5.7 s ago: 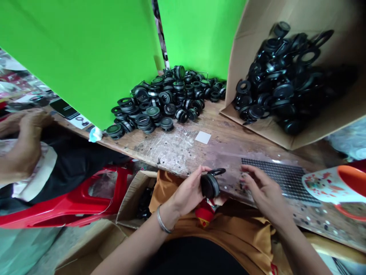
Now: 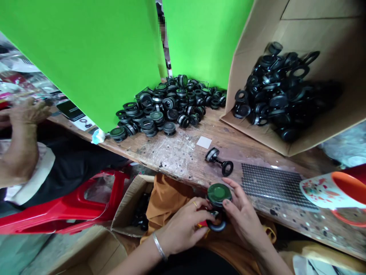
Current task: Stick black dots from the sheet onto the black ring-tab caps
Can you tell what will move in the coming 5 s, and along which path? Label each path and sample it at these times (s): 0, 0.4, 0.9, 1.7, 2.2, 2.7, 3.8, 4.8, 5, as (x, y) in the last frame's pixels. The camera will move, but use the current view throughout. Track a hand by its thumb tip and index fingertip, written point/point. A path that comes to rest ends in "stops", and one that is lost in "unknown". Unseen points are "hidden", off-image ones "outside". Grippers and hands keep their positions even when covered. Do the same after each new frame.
black ring-tab cap: (218, 202) (215, 219) (211, 221) (199, 199) (200, 199) (201, 198) (204, 192) (202, 194) (205, 195)
left hand: (208, 227)/(219, 225) (217, 238)/(219, 198) (203, 208)/(210, 202) (185, 175)/(193, 187) (190, 176)/(198, 188) unknown
right hand: (226, 198)/(225, 180) (210, 213)/(214, 194) (247, 178)/(246, 181) (228, 196)/(228, 200) (211, 205)/(209, 209) (210, 203)/(208, 207) (245, 180)/(244, 182) (219, 201)/(212, 193) (223, 201)/(216, 194)

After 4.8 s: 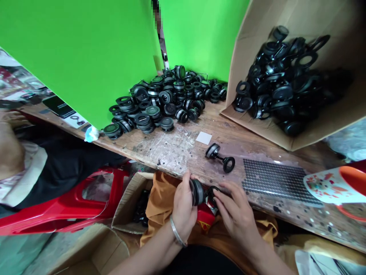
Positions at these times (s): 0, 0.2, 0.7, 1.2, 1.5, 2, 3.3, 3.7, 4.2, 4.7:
black ring-tab cap: (202, 193) (206, 194) (213, 201) (209, 192) (211, 196) (213, 198) (209, 192) (205, 187) (208, 192) (205, 188)
left hand: (191, 171)/(197, 181) (194, 171)/(201, 179) (201, 178)/(209, 194) (199, 178)/(207, 183) (202, 180)/(210, 186) (207, 182)/(214, 189) (198, 171)/(205, 181) (194, 169)/(200, 180) (197, 174)/(203, 183) (194, 171)/(199, 180)
right hand: (220, 199)/(213, 192) (225, 199)/(217, 193) (252, 171)/(251, 174) (248, 172)/(249, 175) (231, 184)/(232, 188) (220, 189)/(222, 194) (249, 175)/(249, 178) (240, 182)/(240, 185) (225, 191)/(221, 193) (218, 203)/(211, 189)

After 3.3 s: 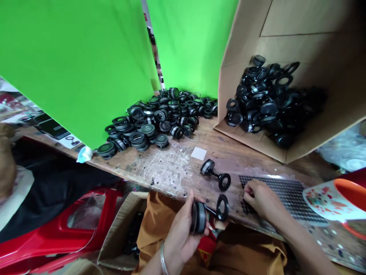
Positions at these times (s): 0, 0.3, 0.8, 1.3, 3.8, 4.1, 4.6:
black ring-tab cap: (215, 173) (215, 173) (215, 173) (215, 173) (215, 173) (211, 184) (196, 225)
right hand: (249, 192)/(249, 196) (238, 202)/(238, 205) (222, 214)/(218, 216) (216, 228)/(208, 212) (221, 198)/(220, 187) (216, 192)/(214, 180) (250, 199)/(250, 202)

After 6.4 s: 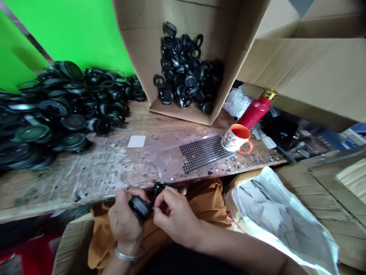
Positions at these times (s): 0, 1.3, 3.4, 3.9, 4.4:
black ring-tab cap: (148, 204) (147, 199) (178, 182) (173, 179) (175, 201)
right hand: (156, 211)/(157, 211) (187, 163)/(185, 168) (178, 185)/(180, 182) (171, 184)/(168, 180) (183, 188)/(183, 188)

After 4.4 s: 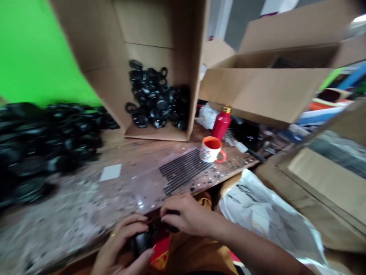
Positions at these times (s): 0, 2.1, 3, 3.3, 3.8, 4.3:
black ring-tab cap: (150, 237) (141, 243) (128, 232) (135, 230) (129, 228) (111, 201)
left hand: (145, 250)/(142, 237) (135, 219)/(147, 229) (108, 222)/(126, 224) (115, 222)/(128, 225) (111, 220)/(123, 224) (108, 213)/(102, 199)
right hand: (160, 217)/(160, 218) (154, 223)/(147, 226) (159, 196)/(159, 199) (153, 218)/(150, 223) (149, 237)/(133, 230) (101, 195)/(121, 193)

